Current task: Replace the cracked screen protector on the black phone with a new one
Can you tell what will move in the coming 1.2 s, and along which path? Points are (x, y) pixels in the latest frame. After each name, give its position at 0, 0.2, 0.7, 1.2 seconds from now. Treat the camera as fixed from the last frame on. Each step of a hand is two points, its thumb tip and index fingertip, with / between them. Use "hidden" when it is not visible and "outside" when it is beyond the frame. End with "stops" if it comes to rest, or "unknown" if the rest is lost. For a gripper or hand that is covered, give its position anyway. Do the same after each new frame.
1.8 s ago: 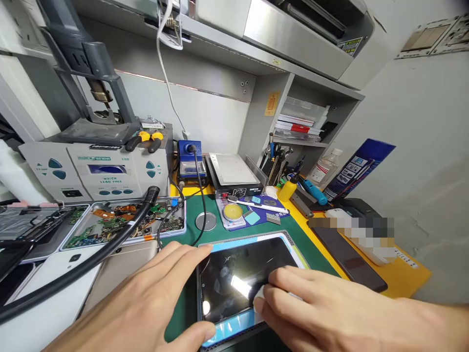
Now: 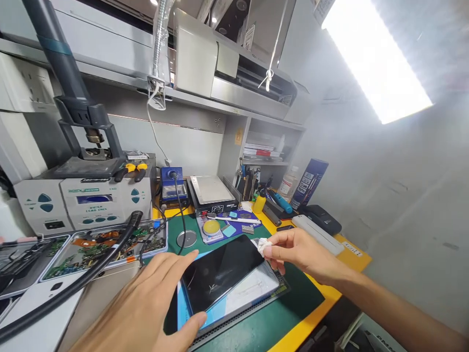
small white cleaning wipe: (264, 246) (264, 252) (264, 267) (225, 297)
left hand: (190, 303)/(196, 257) (183, 297)/(193, 256) (185, 306)/(188, 257) (175, 306)/(185, 258)
right hand: (262, 254)/(264, 262) (267, 253)/(267, 262) (276, 276)/(264, 274) (242, 316)/(237, 315)

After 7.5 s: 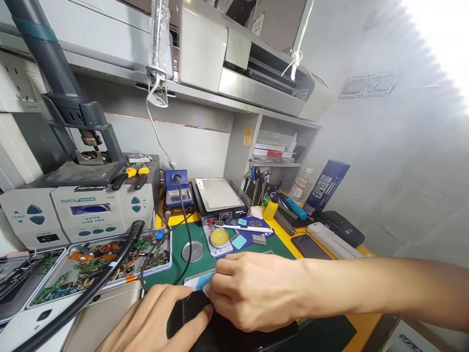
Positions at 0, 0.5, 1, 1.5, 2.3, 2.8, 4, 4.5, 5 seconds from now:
black phone: hidden hidden (239, 327) (234, 334) (218, 337) (221, 344) (242, 344) stops
small white cleaning wipe: (207, 289) (222, 288) (243, 282) (198, 291) (181, 311) outside (225, 301) hidden hidden
right hand: (226, 307)/(231, 301) (238, 306)/(244, 304) (256, 299)/(260, 301) (215, 308)/(218, 303) (200, 339)/(201, 331) outside (246, 320)/(236, 328) unknown

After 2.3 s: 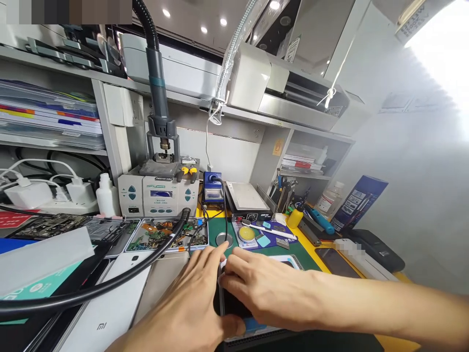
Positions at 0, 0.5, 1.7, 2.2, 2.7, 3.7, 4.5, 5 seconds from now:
black phone: (253, 296) (256, 300) (272, 303) (272, 303) (272, 303) (272, 303) hidden hidden
small white cleaning wipe: (222, 277) (239, 302) (256, 277) outside hidden hidden hidden hidden
left hand: (227, 317)/(225, 246) (232, 351)/(230, 253) (221, 327)/(220, 256) unknown
right hand: (236, 299)/(237, 295) (247, 304)/(239, 311) (273, 293)/(264, 299) outside unknown

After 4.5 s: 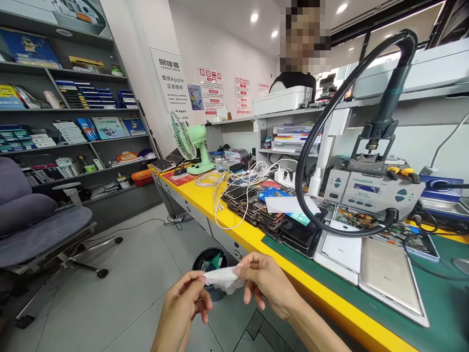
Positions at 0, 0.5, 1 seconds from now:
small white cleaning wipe: (223, 280) (227, 290) (231, 299)
left hand: (207, 273)/(206, 278) (210, 273)/(206, 263) (220, 292)/(220, 290)
right hand: (233, 267)/(243, 267) (235, 268)/(235, 262) (238, 274)/(236, 293)

